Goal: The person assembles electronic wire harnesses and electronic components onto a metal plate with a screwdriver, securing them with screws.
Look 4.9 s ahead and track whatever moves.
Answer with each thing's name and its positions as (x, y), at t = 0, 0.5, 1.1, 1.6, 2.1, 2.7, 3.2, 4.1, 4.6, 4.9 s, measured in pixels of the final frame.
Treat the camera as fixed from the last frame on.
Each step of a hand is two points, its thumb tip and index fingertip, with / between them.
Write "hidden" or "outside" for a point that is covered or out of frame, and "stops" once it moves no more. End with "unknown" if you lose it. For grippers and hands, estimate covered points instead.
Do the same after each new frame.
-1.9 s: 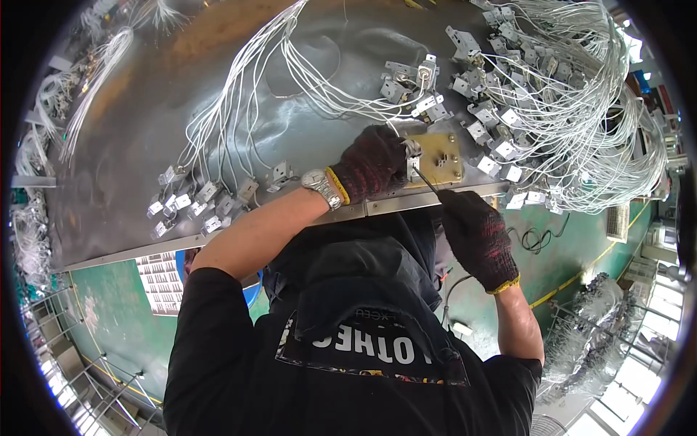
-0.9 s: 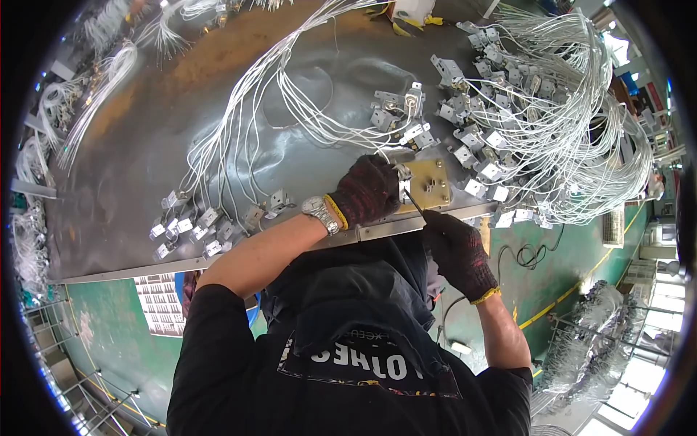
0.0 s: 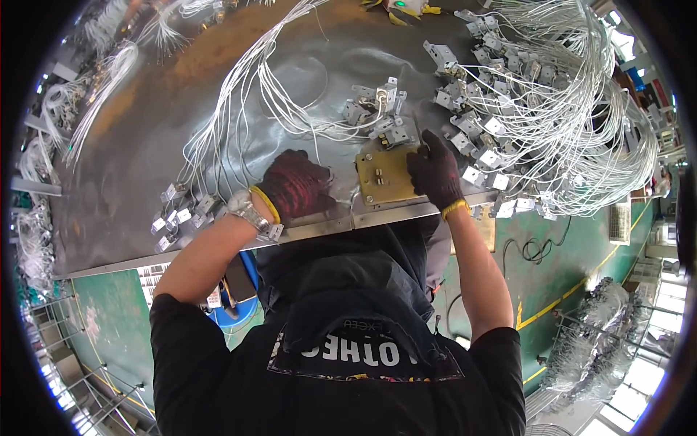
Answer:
screwdriver: (420, 140) (414, 145) (414, 163) (409, 160) (402, 164) (394, 172) (413, 172) (407, 185) (416, 186) (426, 175)
wired socket with metal bracket: (393, 133) (380, 141) (383, 170) (380, 168) (375, 168) (388, 163) (382, 165) (389, 166) (390, 164) (371, 182)
left hand: (335, 207)/(318, 189) (362, 179)/(358, 138) (374, 192)/(374, 163) (372, 192)/(368, 169) (381, 191)/(379, 176) (387, 176)/(388, 161) (389, 181)/(383, 163) (395, 185)/(386, 164) (396, 187)/(385, 162) (380, 210)/(372, 183)
right hand: (411, 153)/(415, 143) (388, 171)/(386, 171) (396, 185)/(402, 179) (395, 185)/(399, 179) (405, 192)/(407, 184) (390, 189)/(393, 181) (427, 205)/(424, 180) (429, 211)/(421, 192) (427, 218)/(427, 195) (415, 203)/(416, 187)

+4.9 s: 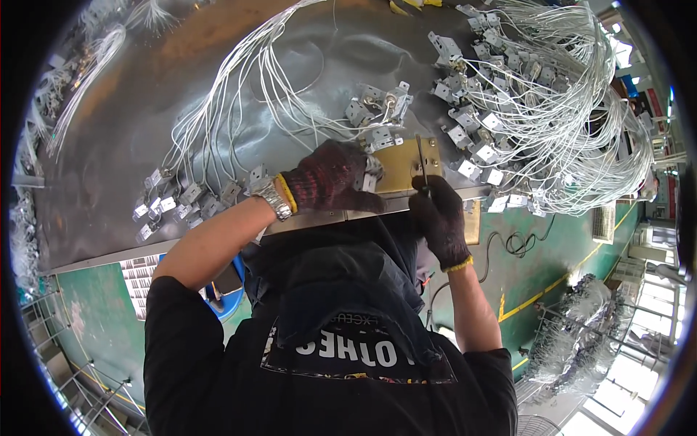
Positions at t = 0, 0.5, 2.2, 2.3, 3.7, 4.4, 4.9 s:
screwdriver: (424, 169) (399, 130) hidden hidden (407, 180) stops
wired socket with metal bracket: (371, 174) hidden (349, 204) stops
wired socket with metal bracket: (380, 137) (359, 138) (389, 161) (387, 163) (389, 156) stops
left hand: (376, 203)/(368, 175) (361, 196)/(339, 160) (381, 182)/(382, 156) (382, 181)/(384, 155) (386, 160)/(395, 152) (387, 164)/(392, 154) (385, 175)/(393, 151)
right hand: (413, 197)/(413, 181) (374, 168)/(371, 157) (387, 184)/(388, 168) (394, 187)/(394, 168) (429, 210)/(420, 188) (421, 201)/(417, 180) (419, 203)/(416, 183)

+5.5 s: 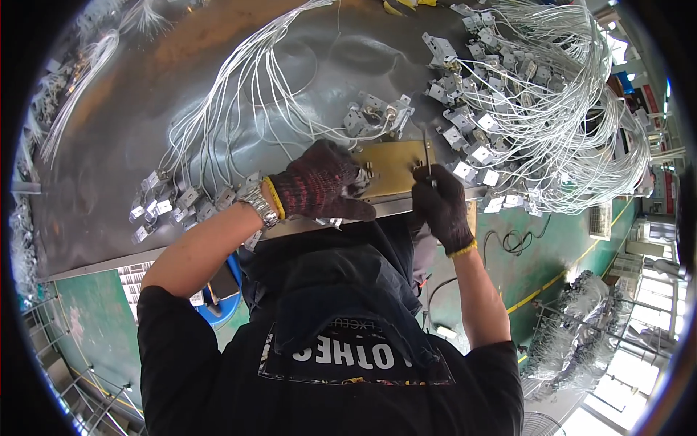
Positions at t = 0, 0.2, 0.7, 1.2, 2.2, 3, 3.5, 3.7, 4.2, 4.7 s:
screwdriver: (427, 159) (426, 121) (401, 106) (395, 137) (392, 158) (416, 171) (404, 187) stops
wired socket with metal bracket: hidden hidden (374, 128) (376, 152) (380, 166) (384, 173) (388, 173) stops
left hand: (365, 217)/(353, 182) (347, 209)/(332, 189) (356, 184)/(346, 154) (359, 190)/(352, 157) (363, 173)/(361, 156) (384, 184)/(385, 159) (381, 186)/(389, 160) (382, 184)/(389, 160) stops
right hand: (415, 187)/(412, 175) (412, 135)/(411, 120) (389, 136)/(390, 129) (392, 161)/(389, 137) (384, 181)/(391, 169) (416, 208)/(418, 172) (424, 215)/(417, 190) (421, 218)/(415, 194) (425, 221)/(415, 198) (423, 223)/(414, 197)

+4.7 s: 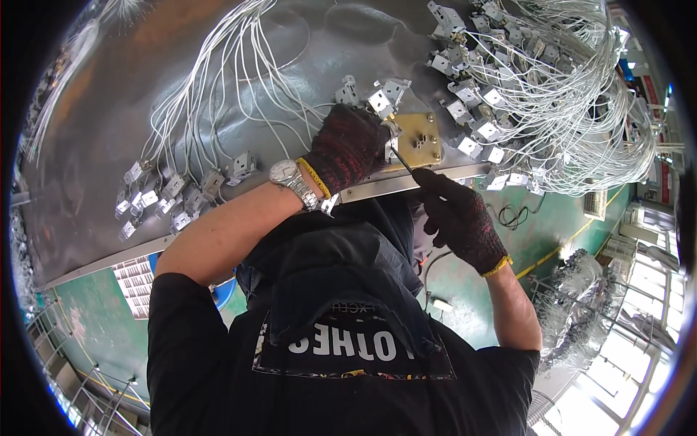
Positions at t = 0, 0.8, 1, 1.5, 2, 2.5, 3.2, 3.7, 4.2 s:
screwdriver: (405, 165) (405, 156) (406, 161) (404, 158) (404, 160) (410, 126) (308, 85) (326, 62) (341, 51)
wired socket with metal bracket: (391, 144) (389, 138) (391, 143) (389, 138) (389, 142) (378, 146) (331, 175) (315, 178) (358, 144)
left hand: (383, 156)/(383, 135) (383, 153)/(381, 134) (386, 154)/(385, 135) (386, 158)/(382, 132) (384, 161)/(381, 134) (380, 168)/(373, 138) (336, 210)/(321, 178) (300, 206)/(298, 180) (363, 185)/(338, 158)
right hand: (428, 202)/(417, 174) (426, 186)/(417, 162) (428, 189)/(416, 169) (425, 189)/(413, 163) (425, 194)/(412, 168) (405, 160)/(407, 137) (330, 107)/(325, 91) (340, 83)/(335, 70) (353, 74)/(355, 59)

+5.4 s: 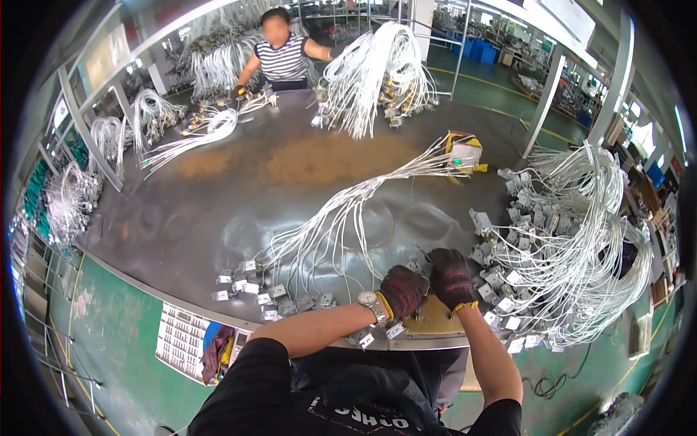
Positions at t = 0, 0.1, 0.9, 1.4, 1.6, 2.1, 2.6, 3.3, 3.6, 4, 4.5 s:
screwdriver: (425, 253) (426, 247) (433, 256) (450, 281) (448, 283) (449, 284) (451, 289) (446, 296) (435, 300) (429, 308) (421, 313)
wired socket with metal bracket: (421, 269) (423, 269) (433, 282) (435, 302) (436, 305) (436, 304) (437, 308) (431, 305) (428, 307) (425, 305) hidden
left hand: (424, 301)/(416, 293) (424, 301)/(416, 293) (421, 302)/(413, 293) (414, 306)/(411, 299) (413, 309)/(409, 301) (416, 317)/(413, 304) (416, 313)/(416, 303) (424, 300)/(423, 293) (420, 305)/(422, 298) stops
right hand: (435, 270)/(430, 259) (436, 267)/(431, 254) (445, 275)/(439, 266) (447, 304)/(442, 295) (445, 306)/(441, 296) (445, 309)/(441, 296) (443, 314)/(445, 303) (439, 314)/(444, 308) (435, 318)/(438, 313) (433, 321)/(434, 315) (429, 320)/(429, 316)

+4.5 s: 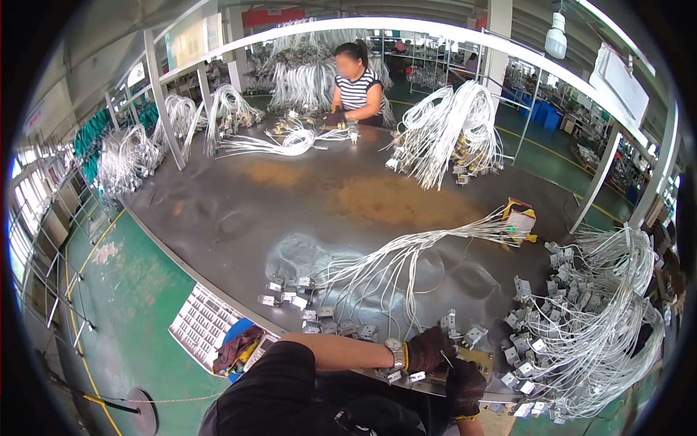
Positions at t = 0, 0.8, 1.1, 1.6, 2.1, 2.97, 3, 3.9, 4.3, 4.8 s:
screwdriver: (449, 362) (444, 364) (445, 367) (445, 367) (443, 371) (454, 374) (454, 374) (467, 375) (479, 370) (469, 357)
left hand: (450, 359)/(448, 354) (448, 362)/(445, 354) (448, 363)/(447, 354) (451, 364)/(456, 353) (452, 371)/(453, 358) (456, 370)/(457, 358) (456, 370)/(457, 358) (454, 368)/(456, 360) (447, 372)/(463, 357) (446, 367)/(447, 354)
right hand: (454, 370)/(455, 366) (452, 374)/(451, 364) (453, 375)/(451, 364) (451, 378)/(451, 366) (448, 380)/(448, 369) (451, 386)/(453, 365) (451, 386)/(453, 365) (461, 397)/(469, 380) (471, 392)/(478, 374) (456, 371)/(463, 362)

